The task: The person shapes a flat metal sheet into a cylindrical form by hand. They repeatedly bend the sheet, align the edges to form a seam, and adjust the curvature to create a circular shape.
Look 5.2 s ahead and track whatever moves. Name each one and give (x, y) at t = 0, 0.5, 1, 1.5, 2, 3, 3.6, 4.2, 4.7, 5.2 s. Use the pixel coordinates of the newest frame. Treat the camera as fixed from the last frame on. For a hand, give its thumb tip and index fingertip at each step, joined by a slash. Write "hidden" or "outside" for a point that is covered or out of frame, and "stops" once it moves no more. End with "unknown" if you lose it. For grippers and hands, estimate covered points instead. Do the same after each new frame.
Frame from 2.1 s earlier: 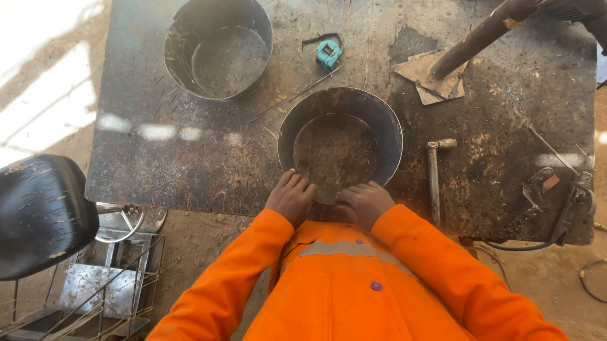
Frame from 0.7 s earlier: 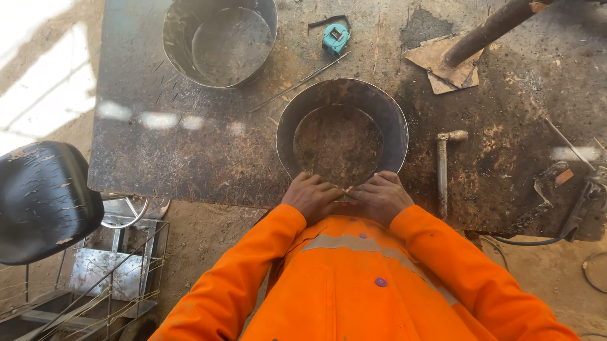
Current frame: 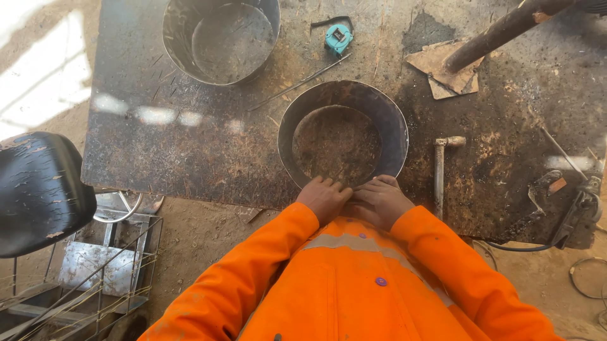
sheet metal band curved into an open ring: (342, 139) (348, 135) (411, 173) (433, 194) (432, 188) (429, 194) (418, 201) (416, 205) (417, 200) (441, 214)
left hand: (343, 203)/(345, 194) (350, 175)/(340, 181) (395, 197)/(395, 176) (424, 230)/(402, 234) (422, 219)/(404, 222) (433, 209)/(399, 226) (424, 226)/(391, 235) (424, 233)/(390, 241) (428, 231)/(396, 236) (446, 225)/(417, 228)
right hand: (348, 206)/(346, 196) (484, 116)/(475, 116) (353, 170)/(355, 171) (365, 165)/(379, 174) (365, 165)/(376, 173) (375, 159)/(384, 167) (389, 151)/(394, 161) (393, 149)/(398, 162) (382, 151)/(390, 161) (393, 195)/(397, 194)

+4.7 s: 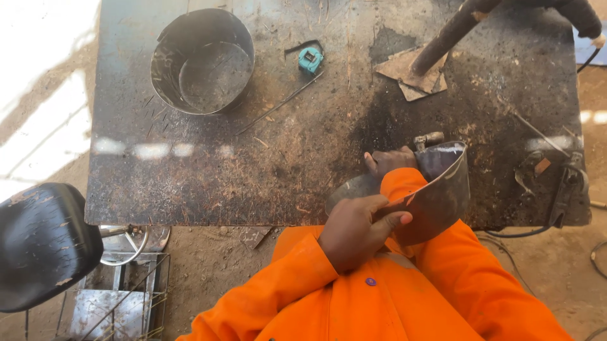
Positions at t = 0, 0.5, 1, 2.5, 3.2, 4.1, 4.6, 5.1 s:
sheet metal band curved into an open ring: (402, 194) (419, 200) (437, 187) (459, 169) outside outside outside (603, 157)
left hand: (407, 216)/(380, 226) (423, 209)/(400, 217) (424, 165)/(400, 182) (459, 179)/(450, 106) outside outside stops
right hand: (367, 156)/(377, 165) (381, 194)/(385, 193) (521, 217)/(507, 216) (524, 156)/(504, 175) outside outside outside outside

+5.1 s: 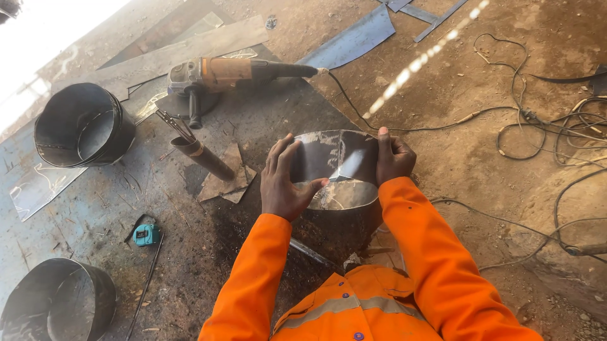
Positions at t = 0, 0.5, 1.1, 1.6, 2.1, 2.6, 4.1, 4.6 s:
sheet metal band curved into an open ring: (335, 174) (336, 175) (336, 171) (340, 162) (334, 162) (331, 156) (339, 147) (339, 154)
left hand: (331, 182)/(298, 141) (329, 181)/(295, 141) (334, 180)/(314, 143) (341, 153)/(340, 162) (332, 151)/(337, 166) (328, 138)/(335, 149) (333, 140)/(345, 145) (353, 149)/(355, 171)
right hand: (386, 132)/(379, 148) (387, 132)/(380, 149) (392, 135)/(385, 152) (402, 154)/(393, 172) (360, 155)/(364, 153) (358, 150)/(361, 147) (377, 134)/(372, 132) (383, 139)/(380, 137)

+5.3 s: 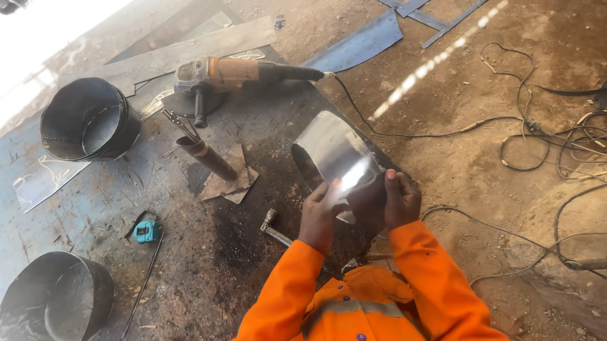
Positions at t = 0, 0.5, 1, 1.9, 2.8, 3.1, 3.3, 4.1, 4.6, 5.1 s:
sheet metal band curved into an open ring: (340, 169) (364, 208) (417, 260) (419, 290) (393, 274) (392, 276) (392, 277) (416, 263) (418, 273) (420, 277)
left hand: (344, 182)/(348, 181) (388, 255)/(366, 273) (367, 263)/(366, 254) (405, 243)/(382, 253) (387, 230)/(367, 242) (385, 231)/(365, 244) (383, 231)/(364, 244) (409, 215)/(353, 235) (414, 225)/(354, 242) (412, 228)/(364, 250)
right hand: (393, 173)/(385, 189) (432, 191)/(446, 222) (470, 225)/(502, 261) (451, 243)/(446, 263) (427, 226)/(422, 242) (427, 228)/(424, 242) (425, 228)/(424, 243) (456, 209)/(478, 259) (461, 218)/(491, 270) (452, 218)/(490, 275)

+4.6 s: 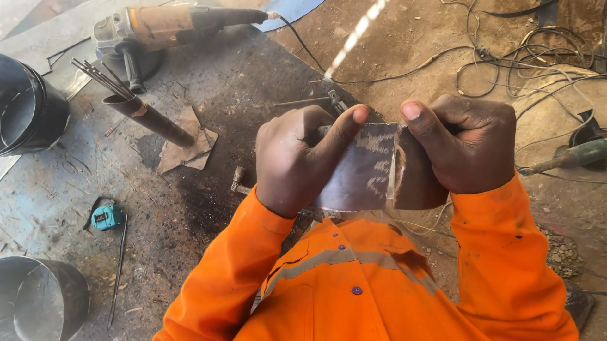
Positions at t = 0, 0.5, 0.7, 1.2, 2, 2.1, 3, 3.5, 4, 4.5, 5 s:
sheet metal band curved into an open ring: (376, 168) (378, 171) (378, 171) (375, 169) (364, 174) (364, 179) (364, 180) (363, 180) (357, 176) (352, 174) (233, 190)
left hand: (363, 115)/(306, 150) (361, 118)/(318, 155) (359, 117)/(320, 153) (355, 117)/(317, 152) (339, 126)/(292, 164) (350, 135)/(309, 169) (346, 132)/(325, 157) (344, 131)/(324, 157) (333, 124)/(313, 154) (327, 127)/(305, 160) (248, 226)/(234, 234)
right hand: (410, 102)/(446, 150) (403, 105)/(445, 154) (399, 107)/(441, 155) (397, 105)/(440, 153) (395, 109)/(430, 150) (399, 114)/(429, 154) (395, 125)/(398, 150) (386, 122)/(390, 148) (379, 112)/(383, 140) (375, 111)/(381, 141) (255, 205)/(278, 203)

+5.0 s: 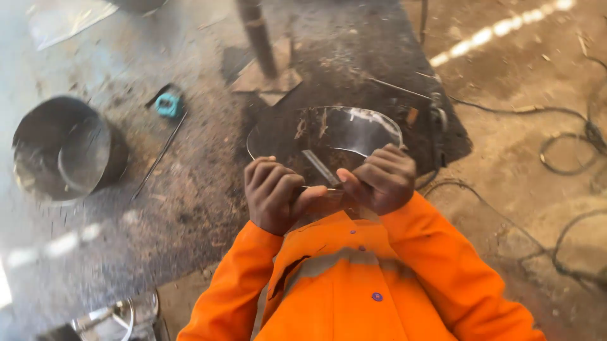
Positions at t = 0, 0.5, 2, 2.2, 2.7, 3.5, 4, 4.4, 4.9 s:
sheet metal band curved into an open ring: (324, 150) (298, 177) (245, 167) stops
left hand: (321, 192)/(300, 190) (297, 238)/(280, 238) (255, 220)/(262, 225) stops
right hand: (343, 177)/(359, 184) (348, 196)/(369, 184) (291, 205)/(296, 208) (287, 205)/(290, 211) stops

